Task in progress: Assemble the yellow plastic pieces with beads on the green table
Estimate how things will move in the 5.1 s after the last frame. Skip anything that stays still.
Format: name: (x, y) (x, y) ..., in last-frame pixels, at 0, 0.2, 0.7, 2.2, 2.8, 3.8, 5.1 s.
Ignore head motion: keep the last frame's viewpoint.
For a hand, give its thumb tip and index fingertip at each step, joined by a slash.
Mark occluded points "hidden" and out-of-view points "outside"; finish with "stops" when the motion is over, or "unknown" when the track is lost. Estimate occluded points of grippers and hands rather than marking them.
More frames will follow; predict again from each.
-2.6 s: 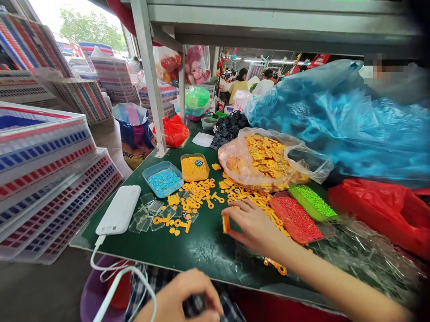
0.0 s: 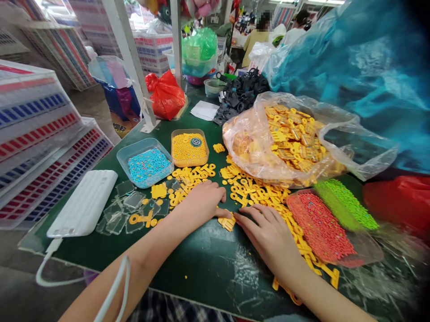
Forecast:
yellow T-shaped ring handle: hidden hidden (209, 221) (209, 221) (209, 221) (209, 221) (213, 213)
left hand: (231, 217)/(223, 204) (234, 205)/(225, 195) (157, 158)/(156, 163) (166, 175)/(156, 183) (160, 175)/(159, 171) unknown
right hand: (244, 221)/(234, 216) (240, 222)/(235, 215) (227, 232)/(224, 217) (228, 234)/(225, 217) (227, 234)/(226, 216) (229, 232)/(228, 217) (230, 226)/(231, 214)

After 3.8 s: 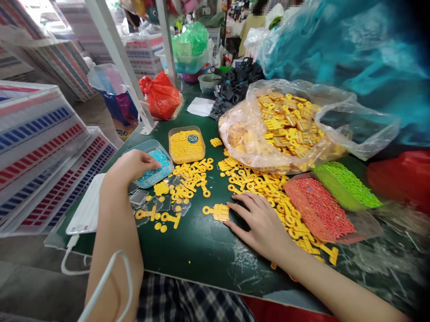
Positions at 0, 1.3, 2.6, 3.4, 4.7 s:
yellow T-shaped ring handle: (208, 210) (211, 203) hidden (211, 202) (211, 202)

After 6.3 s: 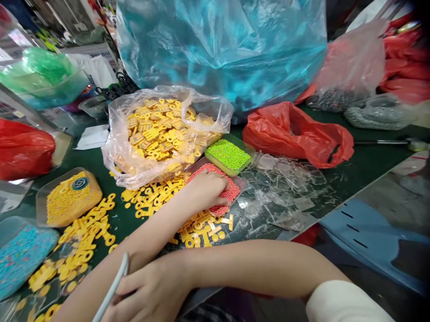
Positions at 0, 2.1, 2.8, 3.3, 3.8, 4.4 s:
left hand: (225, 201)/(222, 193) (132, 253)/(142, 247) (130, 237)/(130, 238) (129, 239)/(127, 244) (124, 243)/(123, 248) (124, 242)/(124, 247)

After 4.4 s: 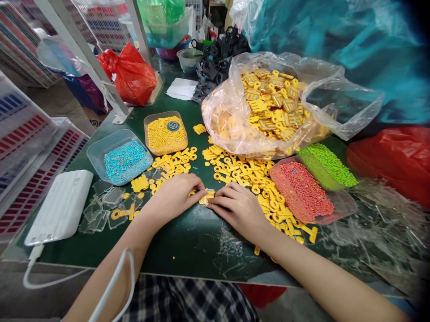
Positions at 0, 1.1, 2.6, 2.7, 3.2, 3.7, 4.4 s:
left hand: (205, 190)/(201, 194) (192, 209)/(189, 215) (127, 214)/(133, 216) (138, 221)/(143, 219) (187, 217)/(188, 225) (348, 187)/(319, 202) (258, 163)/(258, 156)
right hand: (208, 205)/(208, 204) (219, 205)/(216, 204) (213, 185)/(216, 187) (213, 184)/(216, 187) (303, 188)/(291, 187) (374, 139)/(346, 153) (361, 205)/(350, 204)

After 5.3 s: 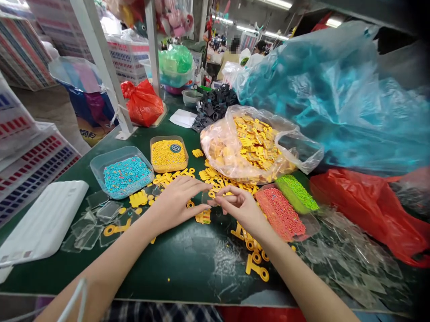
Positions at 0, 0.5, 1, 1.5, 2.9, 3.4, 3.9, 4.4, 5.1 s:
clear plastic cover: (212, 202) (212, 202) (205, 213) (204, 215) hidden hidden hidden hidden hidden
left hand: (210, 206)/(214, 190) (217, 211)/(215, 194) (205, 221)/(206, 208) (204, 222)/(204, 208) (197, 200)/(206, 182) (194, 201)/(198, 203) (193, 198)/(196, 196) (201, 211)/(207, 201) (200, 201)/(212, 198)
right hand: (214, 197)/(216, 197) (217, 200)/(220, 207) (210, 220)/(206, 207) (211, 221)/(206, 209) (246, 126)/(251, 122) (227, 179)/(225, 182) (213, 201)/(212, 196) (209, 189)/(207, 179) (218, 183)/(214, 173)

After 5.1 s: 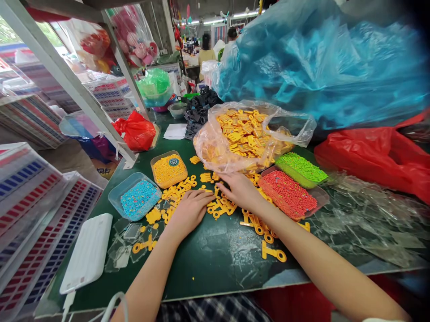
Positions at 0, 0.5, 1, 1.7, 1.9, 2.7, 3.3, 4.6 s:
yellow slotted plastic plate: hidden (210, 231) (210, 221) (212, 222) (207, 223) stops
left hand: (205, 204)/(216, 198) (198, 198)/(199, 196) (205, 213)/(210, 214) (211, 217)/(213, 221) (194, 201)/(198, 202) (158, 202)/(160, 197) (156, 204)/(152, 202) (160, 198)/(155, 202)
right hand: (216, 184)/(212, 175) (208, 230)/(206, 230) (212, 227)/(214, 218) (213, 224)/(213, 217) (210, 227)/(211, 219) (209, 232)/(211, 222) (210, 232)/(212, 222) (209, 231)/(213, 218)

